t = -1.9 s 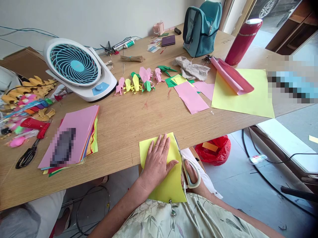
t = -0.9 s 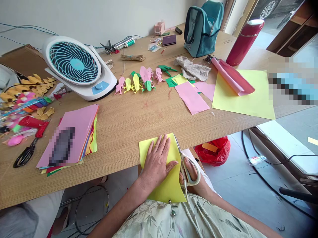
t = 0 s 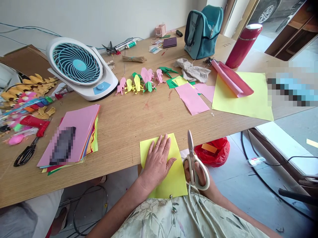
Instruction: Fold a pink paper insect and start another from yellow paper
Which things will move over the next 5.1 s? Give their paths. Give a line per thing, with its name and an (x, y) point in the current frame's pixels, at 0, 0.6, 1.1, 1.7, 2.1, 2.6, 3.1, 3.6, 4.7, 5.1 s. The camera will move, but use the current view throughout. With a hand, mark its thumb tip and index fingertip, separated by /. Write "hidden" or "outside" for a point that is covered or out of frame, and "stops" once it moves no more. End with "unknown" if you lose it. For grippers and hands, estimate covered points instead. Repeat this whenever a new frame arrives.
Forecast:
white-handled scissors: (192, 158) (196, 156) (186, 140) (217, 89) (211, 84) (216, 90) stops
yellow paper sheet: (164, 167) (159, 155) (147, 126) (144, 123) (145, 122) (141, 123) (143, 121) (143, 120) (140, 114) (140, 113)
left hand: (176, 158)/(171, 139) (167, 144)/(164, 128) (151, 114)/(148, 105) (137, 108)/(139, 104) (127, 106)/(131, 104) (121, 106)/(124, 105) (128, 109)/(129, 106) (133, 109)/(128, 107) (126, 101)/(127, 101) (125, 101)/(127, 101)

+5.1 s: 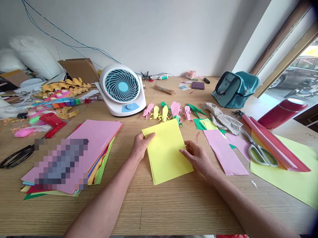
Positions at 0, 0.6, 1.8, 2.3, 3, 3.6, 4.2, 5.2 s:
yellow paper sheet: (167, 151) (173, 147) (175, 143) (175, 144) (171, 147) (167, 145) (166, 144) (170, 142)
yellow paper sheet: hidden hidden (157, 163) (156, 162) (175, 148) (211, 135) (229, 140) (233, 142)
left hand: (157, 133)/(155, 131) (156, 133)/(160, 134) (157, 135)/(153, 126) (159, 136)/(154, 133) (160, 138)/(161, 134) (157, 135)/(157, 131) stops
right hand: (180, 149)/(180, 147) (184, 146)/(181, 149) (187, 143)/(184, 135) (187, 144)/(187, 131) (190, 141)/(180, 145) (222, 135)/(217, 133) (230, 132)/(231, 128) (189, 146)/(185, 143)

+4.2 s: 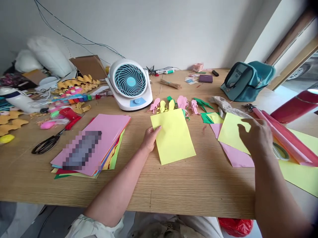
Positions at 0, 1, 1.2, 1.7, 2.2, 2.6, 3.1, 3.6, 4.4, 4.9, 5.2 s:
yellow paper sheet: (173, 136) (177, 134) (178, 136) (185, 144) (183, 144) (182, 140) (182, 142) (180, 137) (177, 139) (175, 136) (175, 136)
left hand: (164, 126)/(163, 125) (163, 127)/(163, 124) (163, 127)/(163, 124) (165, 130)/(162, 126) (163, 131)/(161, 127) (160, 129)/(162, 128) (163, 132)/(166, 132) (160, 130)/(164, 129) (175, 148)/(188, 139) (180, 145)/(182, 143) (178, 142)/(173, 148)
right hand: (238, 125)/(239, 121) (195, 138)/(192, 136) (197, 138)/(193, 135) (202, 138)/(197, 136) (201, 138)/(196, 134) (201, 136)/(200, 126) (200, 136)/(196, 135) (198, 139)/(194, 137) (201, 137)/(194, 136) (199, 141)/(196, 137) (198, 142)/(196, 141)

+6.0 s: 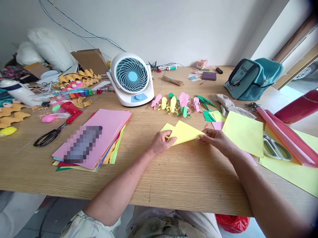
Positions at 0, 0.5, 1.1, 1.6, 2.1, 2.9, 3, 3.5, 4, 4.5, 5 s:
yellow paper sheet: (182, 133) (180, 135) (179, 137) (177, 142) (177, 143) (173, 147) (172, 147) (171, 149) (172, 150) (173, 151) (177, 152)
left hand: (177, 138)/(171, 142) (177, 138)/(171, 144) (174, 136)/(176, 124) (176, 138)/(175, 139) (175, 143)/(173, 146) (175, 138)/(173, 140) (175, 137)/(173, 139) (175, 135)/(170, 138) (176, 136)/(176, 131) (177, 136)/(174, 138) (179, 137)/(178, 139)
right hand: (199, 136)/(200, 138) (199, 137)/(199, 140) (197, 138)/(197, 140) (195, 143)/(195, 144) (195, 147)/(195, 148) (198, 140)/(197, 142) (199, 137)/(197, 140) (198, 134)/(199, 137) (199, 133)/(200, 136) (200, 133)/(199, 126) (192, 139)/(186, 138)

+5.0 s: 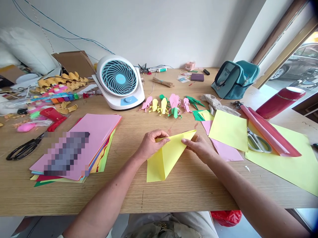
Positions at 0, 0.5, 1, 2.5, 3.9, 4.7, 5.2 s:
yellow paper sheet: (168, 154) (170, 153) (179, 144) (180, 138) (178, 138) (176, 139) (177, 140)
left hand: (170, 139)/(168, 140) (170, 139)/(170, 139) (179, 132)/(181, 134) (171, 131)/(174, 134) (170, 129)/(172, 134) stops
right hand: (182, 140)/(177, 139) (186, 135)/(181, 136) (203, 129)/(196, 131) (207, 126)/(200, 125) stops

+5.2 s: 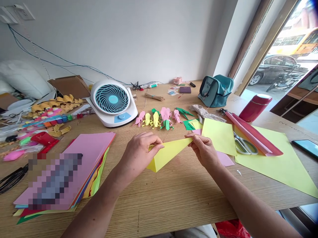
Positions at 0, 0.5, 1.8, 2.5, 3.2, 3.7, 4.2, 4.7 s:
yellow paper sheet: (167, 153) (168, 151) (165, 153) (161, 159) (157, 155) (158, 156) stops
left hand: (162, 145)/(161, 149) (161, 144)/(160, 147) (160, 145)/(157, 149) (160, 147)/(157, 150) (156, 146)/(152, 149) (157, 147)/(154, 151) stops
right hand: (192, 136)/(187, 137) (195, 134)/(189, 135) (190, 135)/(183, 137) (189, 135)/(181, 137) (198, 128)/(193, 131) (186, 142)/(184, 143) (187, 139)/(187, 145) (186, 140)/(187, 147)

